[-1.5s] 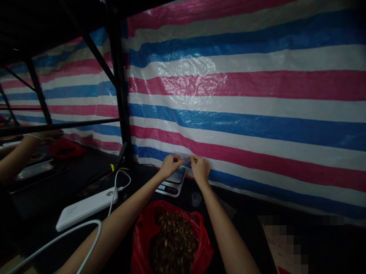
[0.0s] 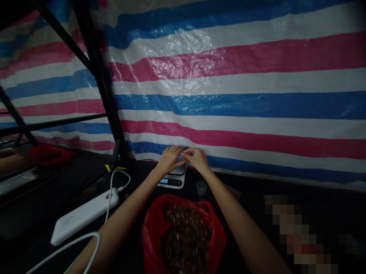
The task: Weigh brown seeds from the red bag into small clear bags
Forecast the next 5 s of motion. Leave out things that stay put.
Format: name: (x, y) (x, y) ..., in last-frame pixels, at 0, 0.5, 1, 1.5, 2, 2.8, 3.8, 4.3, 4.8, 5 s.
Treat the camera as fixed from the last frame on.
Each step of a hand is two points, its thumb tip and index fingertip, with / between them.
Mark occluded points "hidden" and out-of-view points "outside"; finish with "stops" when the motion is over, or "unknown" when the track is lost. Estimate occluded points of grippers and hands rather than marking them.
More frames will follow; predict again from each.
small clear zip bag: (181, 158) (176, 163) (164, 167) (164, 167) (164, 167) (164, 167) (173, 164) (165, 157) (161, 161) (160, 167)
small clear plastic cup: (201, 187) (201, 187) (204, 184) (209, 250) (195, 241) (180, 222) (189, 161) (181, 153) (179, 161) (182, 201)
red plastic bag of brown seeds: (184, 235) (184, 235) (184, 235) (179, 246) (176, 239) (167, 240) (155, 233) stops
left hand: (187, 161)/(186, 148) (181, 166)/(180, 156) (175, 185)/(170, 185) (161, 244)/(168, 212) (172, 256)/(174, 255) (150, 245)/(158, 226) (178, 169)/(180, 160) (177, 160)/(179, 151) (175, 161)/(176, 154) (175, 160)/(172, 149)
right hand: (182, 153)/(181, 154) (198, 173)/(193, 162) (204, 189)/(202, 180) (210, 262)/(203, 237) (198, 253)/(190, 239) (180, 230)/(175, 213) (187, 163)/(187, 158) (183, 157)/(179, 152) (181, 165)/(176, 159) (185, 204)/(177, 197)

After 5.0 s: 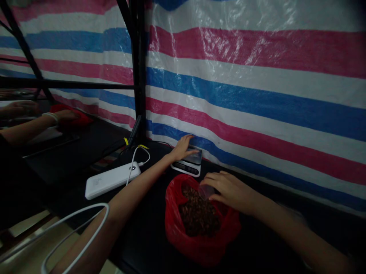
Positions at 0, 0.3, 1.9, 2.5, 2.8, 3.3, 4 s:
small clear plastic cup: (206, 190) hidden (213, 168) (208, 149) (204, 145) (204, 179) hidden
red plastic bag of brown seeds: (200, 219) (200, 219) (200, 219) (200, 219) (200, 219) (200, 219) (201, 234)
left hand: (198, 150)/(195, 138) (195, 162)/(178, 167) (198, 161)/(200, 150) (200, 153)/(201, 146) (201, 151)/(201, 148) (192, 154)/(192, 144) (177, 201)/(181, 199)
right hand: (209, 194)/(202, 186) (205, 190)/(201, 190) (214, 174)/(210, 165) (208, 153)/(206, 146) (206, 146)/(202, 144) (207, 183)/(200, 175) (198, 203)/(192, 201)

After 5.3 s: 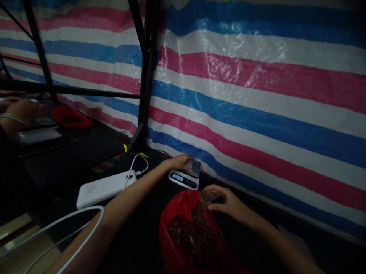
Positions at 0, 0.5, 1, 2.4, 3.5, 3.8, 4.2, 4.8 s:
small clear plastic cup: (206, 198) (204, 159) (200, 154) (200, 238) (208, 163) (203, 157) (199, 155) (218, 185)
red plastic bag of brown seeds: (193, 235) (193, 235) (193, 235) (201, 252) (195, 242) stops
left hand: (192, 173)/(195, 162) (198, 164)/(201, 159) (198, 161)/(199, 156) (182, 246)/(180, 251) (194, 164)/(195, 155) (195, 163)/(197, 159) (195, 162)/(198, 157) (191, 172)/(193, 161)
right hand: (208, 207)/(202, 192) (203, 162)/(202, 155) (206, 155)/(201, 152) (201, 246)/(194, 229) (206, 167)/(205, 160) (202, 160)/(201, 152) (205, 156)/(199, 153) (217, 190)/(217, 181)

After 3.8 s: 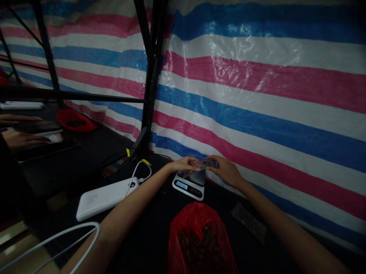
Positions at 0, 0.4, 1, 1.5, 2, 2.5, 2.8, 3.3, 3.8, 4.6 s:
small clear plastic cup: (209, 164) (205, 162) (226, 196) (219, 210) (224, 213) (226, 216) (229, 213) (216, 229) (202, 247) (218, 178)
red plastic bag of brown seeds: (200, 241) (200, 241) (200, 241) (200, 241) (200, 241) (200, 241) (200, 241) outside outside (202, 249)
left hand: (201, 171)/(203, 166) (201, 169)/(204, 164) (196, 179)/(198, 167) (202, 167)/(201, 162) (201, 163)/(201, 161) (202, 166)/(202, 161) (204, 192)/(182, 193) (185, 228)/(181, 243) (187, 219)/(169, 230) unknown
right hand: (209, 167)/(207, 159) (212, 164)/(205, 160) (226, 201)/(225, 191) (219, 215)/(218, 201) (223, 221)/(222, 205) (223, 222)/(220, 210) (230, 220)/(230, 200) (212, 248)/(195, 236) (208, 255)/(200, 238) (219, 182)/(219, 175)

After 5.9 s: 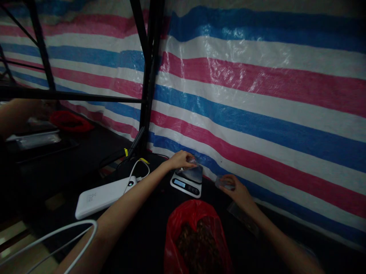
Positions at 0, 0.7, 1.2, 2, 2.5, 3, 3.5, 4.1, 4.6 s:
small clear zip bag: (192, 165) (191, 170) (190, 170) (192, 173) (192, 173) (192, 173) (192, 173) (192, 173) (193, 170)
small clear plastic cup: (223, 183) (220, 207) (220, 207) (220, 207) (219, 207) (205, 237) (208, 236) (214, 234) (221, 196)
red plastic bag of brown seeds: (196, 241) (196, 241) (196, 241) (196, 241) (204, 268) (206, 272) (198, 269) (190, 242) (190, 242)
left hand: (197, 167)/(195, 162) (196, 163)/(195, 161) (192, 157)/(191, 158) (196, 163)/(189, 166) (183, 221)/(169, 240) (182, 219)/(185, 228) (175, 215)/(177, 210) (176, 187)/(178, 181) (194, 177)/(196, 166)
right hand: (220, 186)/(222, 178) (216, 177)/(213, 172) (207, 167)/(203, 169) (225, 216)/(219, 195) (218, 213)/(215, 201) (213, 261)/(200, 239) (193, 265)/(185, 247) (215, 249)/(205, 224) (222, 201)/(215, 189)

